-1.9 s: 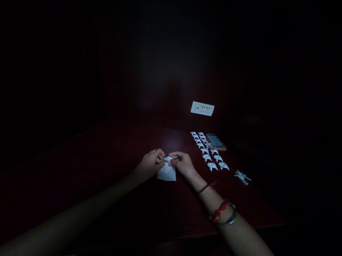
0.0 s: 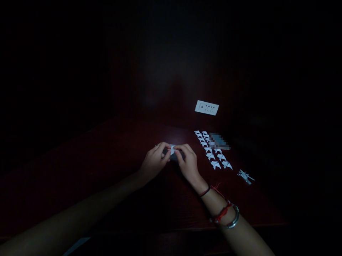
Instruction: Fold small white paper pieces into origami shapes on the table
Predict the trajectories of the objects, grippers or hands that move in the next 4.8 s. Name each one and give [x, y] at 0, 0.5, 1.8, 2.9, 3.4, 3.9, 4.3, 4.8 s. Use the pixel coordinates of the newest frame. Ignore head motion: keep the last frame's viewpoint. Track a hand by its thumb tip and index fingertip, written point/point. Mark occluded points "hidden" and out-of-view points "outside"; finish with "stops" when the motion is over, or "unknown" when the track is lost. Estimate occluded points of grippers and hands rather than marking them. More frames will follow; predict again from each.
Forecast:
white origami paper: [173, 151] [173, 155] [171, 157] [172, 159] [173, 161] [172, 160] [169, 162] [168, 167]
left hand: [171, 151]/[171, 150] [170, 154]/[172, 154] [171, 151]/[171, 152] [169, 149]/[169, 149] [170, 151]/[173, 151] [169, 155]/[170, 151] [166, 153]/[168, 144] [165, 162]/[169, 151]
right hand: [178, 151]/[173, 150] [177, 153]/[174, 152] [175, 152]/[174, 153] [178, 153]/[177, 150] [177, 156]/[174, 155] [180, 153]/[175, 152] [178, 157]/[173, 156] [173, 167]/[170, 169]

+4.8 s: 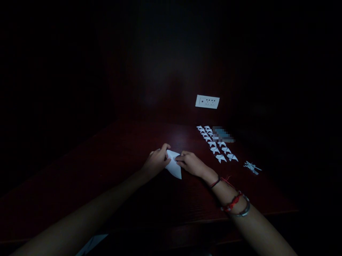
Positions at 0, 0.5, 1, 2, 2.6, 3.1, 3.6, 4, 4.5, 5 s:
white origami paper: [173, 164] [174, 167] [174, 168] [175, 171] [175, 167] [176, 164] stops
left hand: [170, 159]/[172, 148] [171, 162]/[173, 149] [167, 162]/[169, 162] [170, 161]/[170, 162] [173, 156]/[174, 154] [172, 156]/[171, 153] [174, 157]/[174, 157] [173, 155]/[173, 156] [174, 156]/[173, 157] [174, 153]/[175, 154]
right hand: [178, 163]/[176, 165] [178, 165]/[179, 168] [180, 165]/[174, 163] [176, 161]/[174, 158] [180, 152]/[178, 155] [179, 154]/[178, 157] [179, 153]/[177, 156] [178, 155]/[177, 156] stops

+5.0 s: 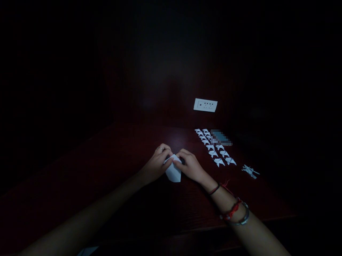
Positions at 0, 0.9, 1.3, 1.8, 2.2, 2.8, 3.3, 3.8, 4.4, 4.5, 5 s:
left hand: [173, 158]/[174, 159] [170, 164]/[171, 159] [171, 171]/[172, 173] [169, 170]/[172, 163] [171, 169]/[168, 161] [172, 170]/[171, 166] [172, 170]/[173, 161] [170, 165]/[173, 161] [175, 165]/[170, 162] [174, 166]/[170, 162] [174, 164]/[172, 159]
right hand: [175, 161]/[176, 163] [178, 163]/[177, 157] [186, 164]/[188, 153] [181, 167]/[183, 167] [181, 159]/[182, 166] [179, 166]/[178, 170] [178, 166]/[179, 171] [175, 161]/[178, 165] [175, 159]/[177, 165] [178, 161]/[178, 165] [179, 162]/[179, 161]

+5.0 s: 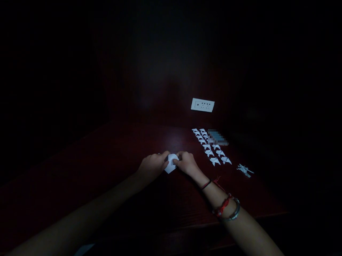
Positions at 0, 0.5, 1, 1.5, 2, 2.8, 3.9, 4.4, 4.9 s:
white origami paper: [171, 164] [170, 165] [170, 166] [169, 161] [169, 155] [170, 158] [170, 163] [168, 161] [169, 165]
left hand: [169, 162]/[168, 158] [166, 162]/[166, 158] [165, 162]/[166, 162] [168, 159]/[166, 159] [167, 155]/[170, 154] [169, 156]/[168, 156] [169, 162]/[170, 162] [168, 158]/[168, 160] [168, 163]/[167, 163]
right hand: [175, 161]/[175, 159] [176, 161]/[171, 159] [174, 163]/[171, 159] [174, 157]/[172, 151] [173, 153]/[171, 150] [174, 152]/[173, 156] [173, 157]/[173, 159] [172, 160]/[174, 162] [173, 167]/[170, 156]

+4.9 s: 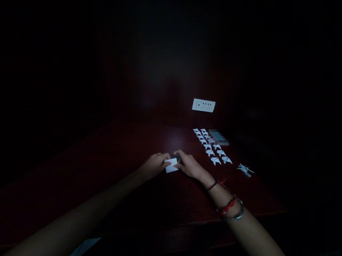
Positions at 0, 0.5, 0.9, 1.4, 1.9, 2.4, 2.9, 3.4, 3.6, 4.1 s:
left hand: [171, 163]/[170, 162] [167, 169]/[171, 169] [166, 173]/[173, 169] [164, 175]/[173, 171] [167, 179]/[175, 171] [166, 180]/[176, 171] [166, 178]/[175, 171] [166, 173]/[176, 170] stops
right hand: [176, 167]/[173, 156] [176, 167]/[174, 169] [177, 171]/[172, 169] [177, 172]/[173, 168] [179, 165]/[179, 166] [178, 166]/[176, 163] [178, 167]/[177, 168] stops

